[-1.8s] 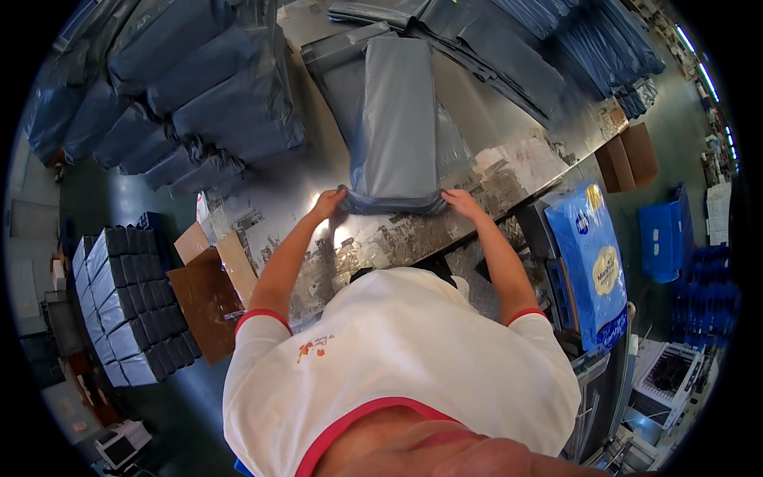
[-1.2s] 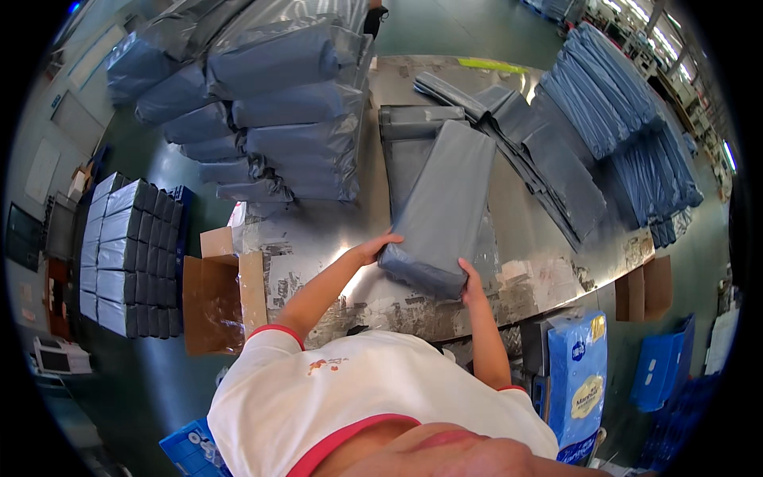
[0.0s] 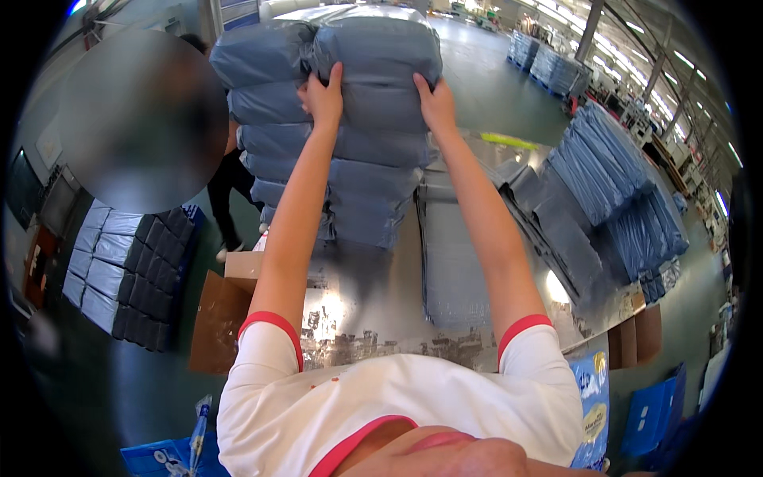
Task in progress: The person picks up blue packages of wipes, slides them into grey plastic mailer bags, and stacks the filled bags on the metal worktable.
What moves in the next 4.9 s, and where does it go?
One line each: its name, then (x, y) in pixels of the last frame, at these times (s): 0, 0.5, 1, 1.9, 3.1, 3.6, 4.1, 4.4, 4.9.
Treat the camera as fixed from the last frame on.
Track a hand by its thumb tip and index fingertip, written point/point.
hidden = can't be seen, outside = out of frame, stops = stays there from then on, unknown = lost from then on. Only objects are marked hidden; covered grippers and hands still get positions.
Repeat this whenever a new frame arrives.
filled grey mailer bag: (376, 50) (347, 60) stops
blue Manhua wipes package: (591, 408) (591, 408) (594, 390) (510, 327) (494, 315) (492, 323) (488, 320) (489, 326) hidden
grey plastic mailer bag: (453, 256) (453, 256) (453, 256) (453, 256) (465, 235) (457, 246) (462, 237) (468, 249) (466, 308)
left hand: (342, 68)/(314, 72) (353, 290)/(352, 282) (398, 335)/(399, 334) (445, 281)/(435, 260) (435, 279)/(438, 273) (421, 296)/(421, 294) (421, 277)/(417, 275) (424, 289)/(420, 290) (403, 396)/(400, 394)
right hand: (413, 78)/(430, 72) (481, 313)/(500, 287) (544, 362)/(545, 362) (513, 350)/(505, 359) (502, 282)/(503, 282) (483, 298)/(487, 292) (485, 289)/(486, 293) (487, 309)/(489, 312) (474, 409)/(471, 403)

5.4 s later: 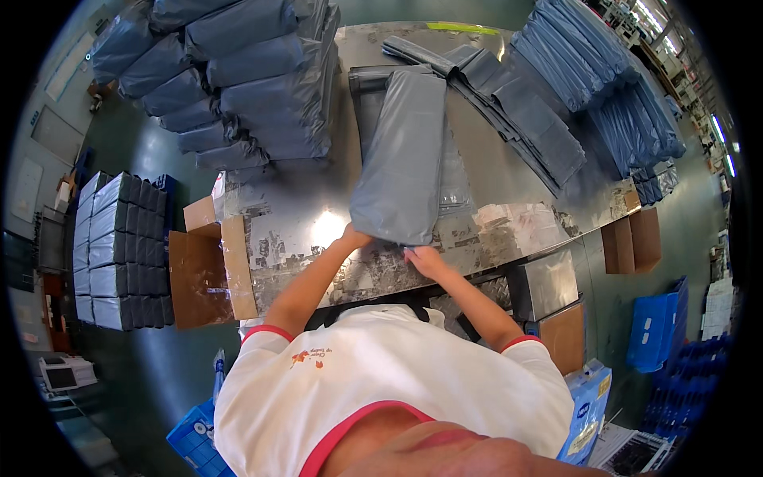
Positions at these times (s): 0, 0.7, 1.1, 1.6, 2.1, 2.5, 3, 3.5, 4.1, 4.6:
grey plastic mailer bag: (403, 157) (396, 179) (397, 175) (400, 175) (405, 176) (391, 162) (386, 157) (306, 48) outside outside
left hand: (376, 233)/(375, 231) (340, 278)/(342, 277) (238, 283)/(236, 282) (320, 246)/(342, 233) (340, 241)/(342, 244) (342, 221)/(347, 223) (341, 184)/(347, 175) (234, 290)/(194, 201) (61, 93)/(66, 78) (115, 41)/(109, 43)
right hand: (408, 254)/(410, 260) (424, 274)/(420, 273) (431, 271)/(428, 272) (429, 264)/(416, 254) (437, 258)/(435, 264) (421, 231)/(419, 231) (421, 209)/(413, 203) (372, 244)/(378, 189) (119, 13)/(141, 13) outside

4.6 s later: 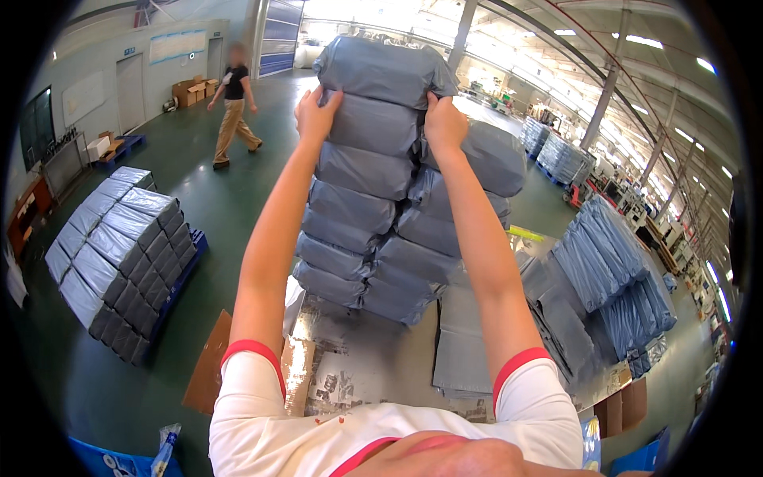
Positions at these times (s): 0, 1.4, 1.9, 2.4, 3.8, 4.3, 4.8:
grey plastic mailer bag: (381, 72) (309, 70) hidden hidden hidden hidden hidden
blue Manhua wipes package: (590, 444) (572, 416) (562, 423) (526, 393) (502, 410) (499, 408) (504, 391)
grey plastic mailer bag: (463, 340) (463, 340) (463, 340) (463, 340) (463, 340) (475, 329) (475, 318)
left hand: (341, 99)/(324, 90) (374, 418)/(373, 422) (375, 416)/(371, 418) (384, 415)/(383, 413) (437, 371)/(449, 357) (432, 365)/(433, 360) (439, 346)/(437, 345)
right hand: (428, 99)/(442, 110) (547, 391)/(552, 390) (509, 406)/(511, 407) (523, 362)/(525, 356) (489, 377)/(490, 372) (501, 376)/(502, 373) (497, 363)/(498, 361)

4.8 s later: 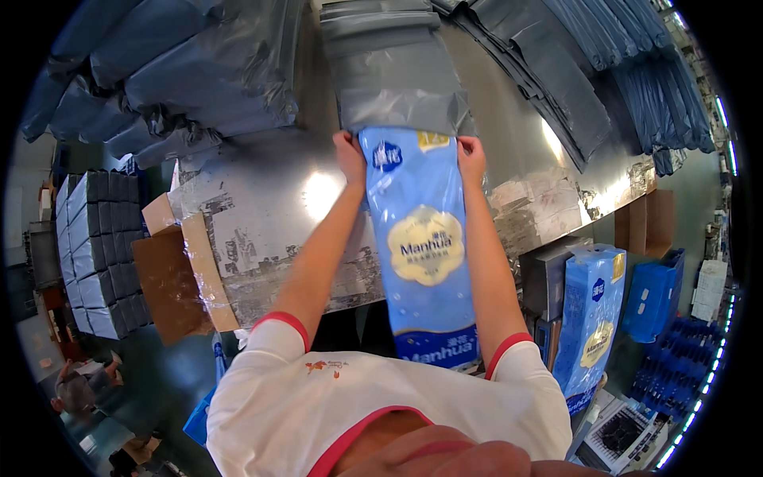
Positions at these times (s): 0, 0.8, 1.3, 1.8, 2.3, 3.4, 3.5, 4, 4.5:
blue Manhua wipes package: (422, 244) (416, 235) (422, 292) (386, 201) hidden hidden hidden hidden hidden
grey plastic mailer bag: (396, 81) (394, 83) (419, 201) (395, 231) (372, 216) (333, 328) (348, 286) (406, 165) (421, 158)
left hand: (352, 140)/(347, 139) (348, 163)/(343, 163) (375, 308)/(372, 303) (379, 218)/(373, 229) (324, 279)/(328, 282) (321, 259)/(325, 250) (321, 246)/(322, 244) (339, 195)/(354, 194) (329, 210)/(327, 168)
right hand: (457, 145)/(459, 141) (442, 155)/(446, 158) (462, 306)/(464, 297) (402, 248)/(411, 248) (426, 256)/(423, 262) (444, 267)/(436, 258) (448, 251)/(445, 248) (434, 200)/(424, 194) (474, 215)/(463, 177)

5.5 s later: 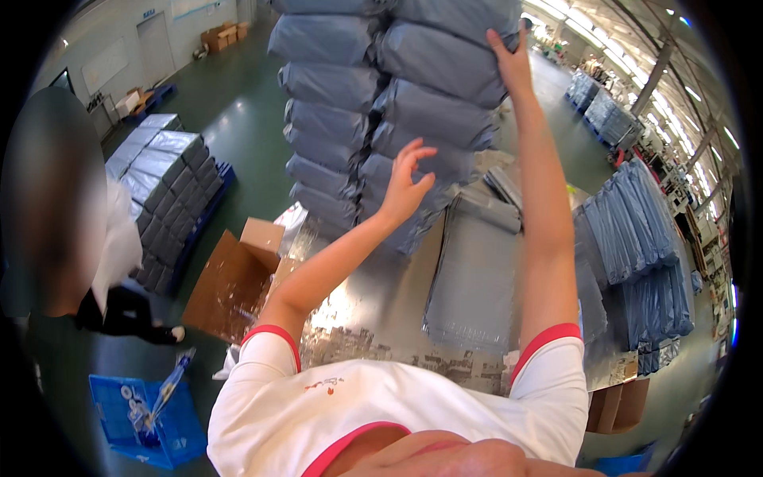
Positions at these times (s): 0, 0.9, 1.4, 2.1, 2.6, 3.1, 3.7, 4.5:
filled grey mailer bag: (439, 66) hidden hidden (434, 37) (457, 45) (457, 45) (457, 45) hidden
grey plastic mailer bag: (328, 6) hidden hidden (386, 1) (417, 3) (417, 3) hidden hidden
grey plastic mailer bag: (459, 17) hidden hidden (461, 6) (478, 14) (478, 14) (478, 14) hidden
blue Manhua wipes package: (560, 452) (560, 452) (560, 452) (560, 452) (576, 332) (520, 354) (476, 363) (463, 361)
grey plastic mailer bag: (475, 274) (475, 274) (475, 274) (475, 274) (475, 274) (475, 274) (475, 274) (478, 257)
stack of filled grey mailer bags: (381, 125) (367, 153) (358, 111) (384, 82) (374, 156) stops
left hand: (428, 178)/(429, 152) (316, 201)/(332, 205) (329, 182)/(341, 186) (327, 156)/(341, 173) (391, 309)/(391, 308) (462, 347)/(461, 353) (416, 384)/(418, 375) (437, 304)/(444, 297)
right hand: (491, 36)/(521, 25) (403, 242)/(402, 245) (399, 206)/(407, 210) (419, 179)/(422, 184) (574, 364)/(578, 377) (522, 383)/(514, 375) (478, 396)/(481, 386) (493, 313)/(494, 311)

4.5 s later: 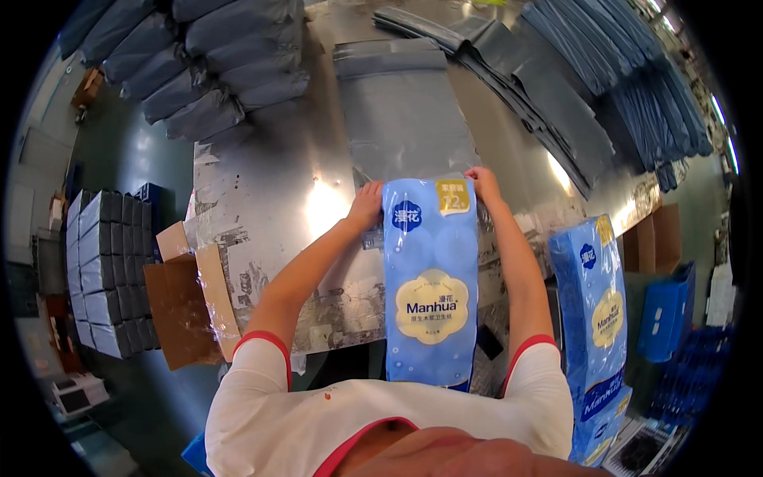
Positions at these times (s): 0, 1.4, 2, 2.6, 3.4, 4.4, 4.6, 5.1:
grey plastic mailer bag: (403, 119) (417, 216) (403, 177) (387, 183) (414, 154) (235, 224) (219, 221) (219, 221)
blue Manhua wipes package: (596, 316) (596, 316) (596, 316) (596, 316) (596, 316) (596, 316) (596, 316) (574, 217)
left hand: (384, 201)/(388, 188) (401, 311)/(407, 304) (337, 310)/(343, 312) (230, 275)/(220, 261) (354, 219)/(357, 226) (207, 305)/(219, 295) (193, 297)/(193, 290) (278, 266)/(275, 255)
right hand: (465, 178)/(466, 176) (421, 323)/(422, 315) (434, 289)/(431, 292) (458, 288)/(453, 266) (452, 232)/(445, 234) (257, 273)/(266, 252) (274, 256)/(280, 235) (600, 231)/(607, 242)

